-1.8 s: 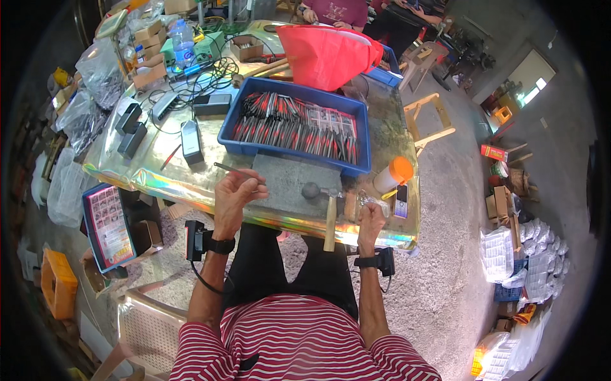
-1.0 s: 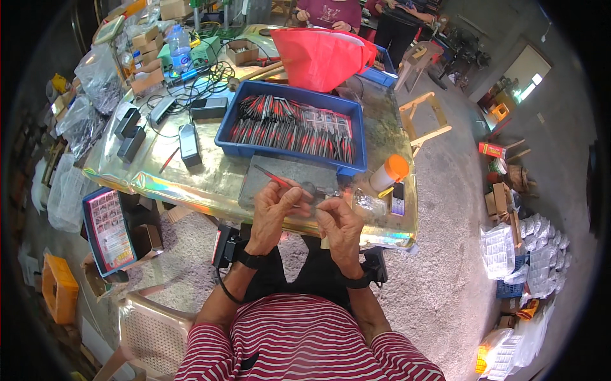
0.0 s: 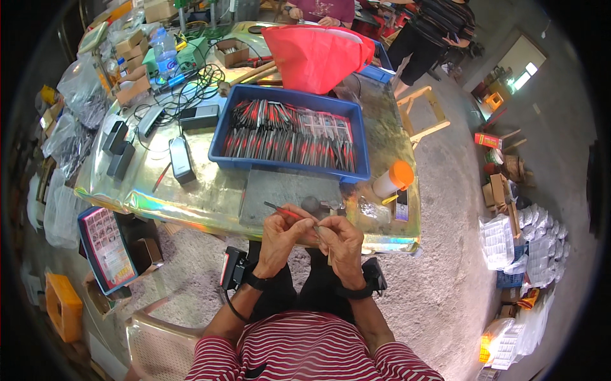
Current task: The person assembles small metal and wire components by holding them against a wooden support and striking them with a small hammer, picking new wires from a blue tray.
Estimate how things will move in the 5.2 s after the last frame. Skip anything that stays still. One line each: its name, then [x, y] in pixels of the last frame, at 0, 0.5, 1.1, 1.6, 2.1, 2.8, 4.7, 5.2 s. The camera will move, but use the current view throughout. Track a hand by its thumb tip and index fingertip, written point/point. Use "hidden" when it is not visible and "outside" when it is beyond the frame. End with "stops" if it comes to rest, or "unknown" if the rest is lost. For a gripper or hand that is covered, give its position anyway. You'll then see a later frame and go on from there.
small hammer with wooden handle: [333, 213] [333, 213] [333, 213] [333, 213] [333, 213] [333, 213] [332, 228] [349, 214]
thin red and black metal tool: [290, 214] [297, 207] [303, 207] [304, 217] [300, 211] [297, 190] [310, 188] [318, 194]
small metal wire ring: [317, 225] [323, 222] [329, 222] [329, 233] [326, 234] [314, 203] hidden hidden
left hand: [309, 220]/[312, 220] [314, 213]/[319, 213] [313, 210]/[319, 208] [311, 216]/[320, 217] [313, 217]/[317, 216] [306, 197]/[307, 197] [310, 196]/[309, 194] [313, 199]/[314, 197]
right hand: [322, 227]/[320, 225] [329, 224]/[326, 220] [337, 225]/[332, 219] [336, 231]/[335, 223] [330, 234]/[328, 226] [328, 219]/[328, 210] [331, 235]/[324, 237] [352, 225]/[348, 235]

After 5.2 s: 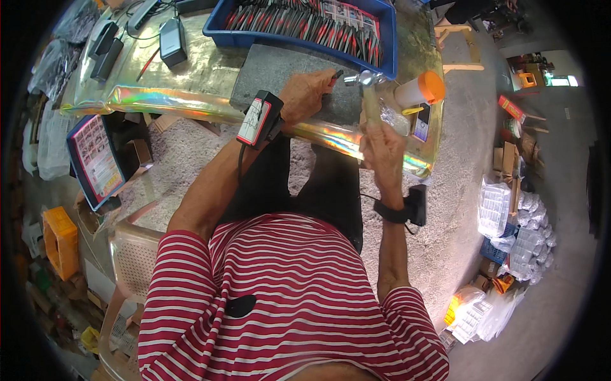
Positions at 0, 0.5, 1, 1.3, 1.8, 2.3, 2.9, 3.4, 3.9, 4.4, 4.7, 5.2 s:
small hammer with wooden handle: [370, 105] [382, 93] [388, 92] [392, 92] [359, 116] [344, 119] [344, 126] stops
thin red and black metal tool: [332, 82] [335, 82] [333, 83] [336, 84] [331, 81] [351, 27] hidden hidden hidden hidden hidden hidden
thin red and black metal tool: hidden hidden hidden hidden hidden hidden hidden hidden hidden [239, 79] [234, 73] [218, 65]
left hand: [324, 87]/[327, 84] [328, 89]/[332, 82] [326, 88]/[332, 79] [327, 90]/[332, 82] [324, 89]/[327, 83] [355, 38]/[349, 37] [353, 44]/[348, 34] [321, 28]/[317, 13] [213, 81]/[214, 75] [233, 83]/[230, 75] [227, 81]/[226, 72] [223, 74]/[227, 72]
right hand: [369, 125]/[361, 135] [389, 121]/[395, 116] [394, 120]/[398, 117] [387, 125]/[393, 119] [360, 123]/[348, 136] [345, 130]/[337, 139] [374, 117]/[374, 117] [374, 110]/[373, 111] [375, 105]/[382, 110] [379, 109]/[382, 116] [377, 115]/[379, 117] [381, 113]/[380, 111]

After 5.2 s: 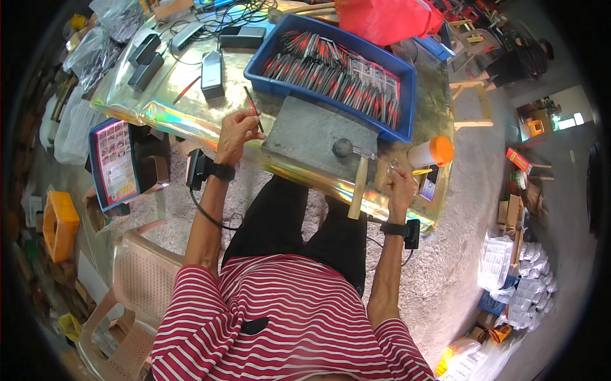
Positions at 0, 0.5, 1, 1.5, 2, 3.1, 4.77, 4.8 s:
small hammer with wooden handle: [361, 179] [361, 179] [361, 179] [361, 179] [361, 179] [361, 179] [375, 174] [379, 172]
thin red and black metal tool: [254, 109] [331, 134] [358, 157] [357, 159] [353, 161] [338, 140] [351, 140] [352, 140]
small metal wire ring: [393, 165] [378, 162] [383, 173] [381, 172] [378, 172] [341, 163] hidden hidden
left hand: [257, 118]/[261, 117] [341, 141]/[347, 141] [359, 159]/[368, 161] [356, 160]/[363, 161] [355, 162]/[363, 164] [346, 149]/[347, 148] [344, 143]/[350, 140] [345, 144]/[351, 140]
right hand: [394, 171]/[393, 169] [384, 168]/[381, 166] [387, 177]/[387, 176] [388, 177]/[385, 175] [383, 177]/[383, 175] [354, 168]/[348, 157] [376, 184]/[365, 190] [379, 184]/[368, 191]

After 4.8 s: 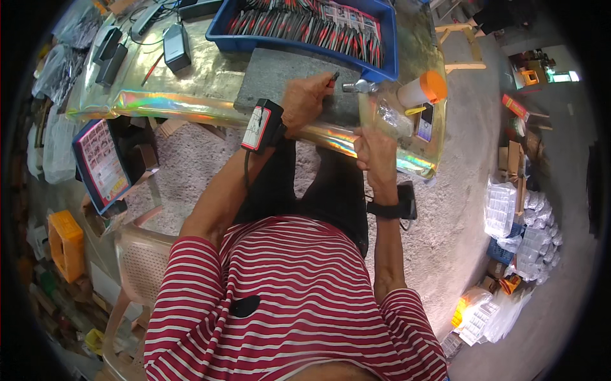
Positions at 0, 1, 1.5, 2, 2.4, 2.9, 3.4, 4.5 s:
small hammer with wooden handle: [366, 112] [376, 99] [381, 99] [352, 121] [343, 122] stops
thin red and black metal tool: [330, 83] [334, 88] [334, 85] [300, 67] [307, 52] hidden hidden hidden
left hand: [324, 88]/[329, 83] [330, 92]/[332, 85] [334, 84]/[334, 78] [314, 72]/[317, 74] [319, 52]/[319, 55] [351, 35]/[349, 29] [358, 41]/[354, 37] outside
right hand: [368, 125]/[357, 135] [384, 127]/[391, 114] [385, 122]/[392, 119] [354, 125]/[342, 133] [344, 126]/[331, 143] [355, 129]/[352, 132] [372, 102]/[367, 103] [319, 6]/[323, 5]

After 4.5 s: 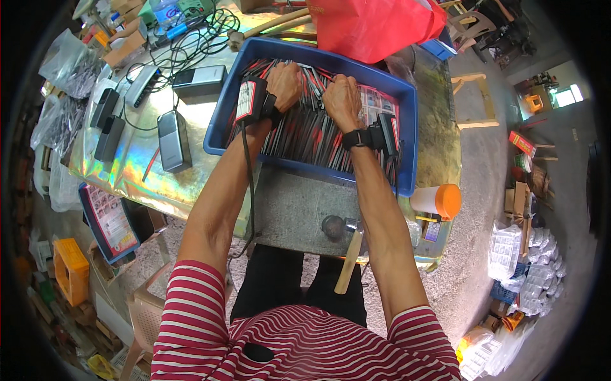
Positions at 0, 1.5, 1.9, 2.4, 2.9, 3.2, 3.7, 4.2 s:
bunch of thin red and black metal tools: [307, 88] [309, 86] [310, 84] [311, 83] [301, 82] [298, 80] [303, 72] [313, 76]
left hand: [298, 75]/[295, 69] [313, 87]/[295, 84] [314, 83]/[300, 83] [312, 79]/[301, 82] [301, 68]/[303, 70] [298, 64]/[300, 67] [307, 59]/[308, 64] [317, 66]/[321, 76]
right hand: [333, 87]/[338, 82] [308, 84]/[317, 88] [311, 83]/[316, 90] [315, 79]/[320, 86] [303, 76]/[312, 82] [302, 76]/[307, 84] [307, 68]/[308, 77] [323, 72]/[319, 81]

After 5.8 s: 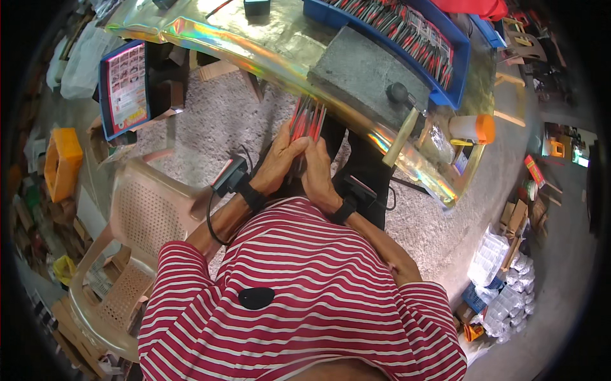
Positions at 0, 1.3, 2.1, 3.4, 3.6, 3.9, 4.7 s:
bunch of thin red and black metal tools: [305, 133] [296, 100] [296, 45] [306, 35] [302, 35] stops
left hand: [305, 136]/[303, 119] [295, 104]/[293, 87] [296, 40]/[297, 33] [302, 23]/[315, 18] [284, 19]/[296, 10] [258, 39]/[259, 30] [271, 33]/[272, 25]
right hand: [309, 144]/[304, 137] [305, 103]/[295, 98] [291, 47]/[281, 42] [295, 27]/[291, 18] [287, 33]/[286, 25] [283, 39]/[279, 40] [281, 35]/[280, 35]

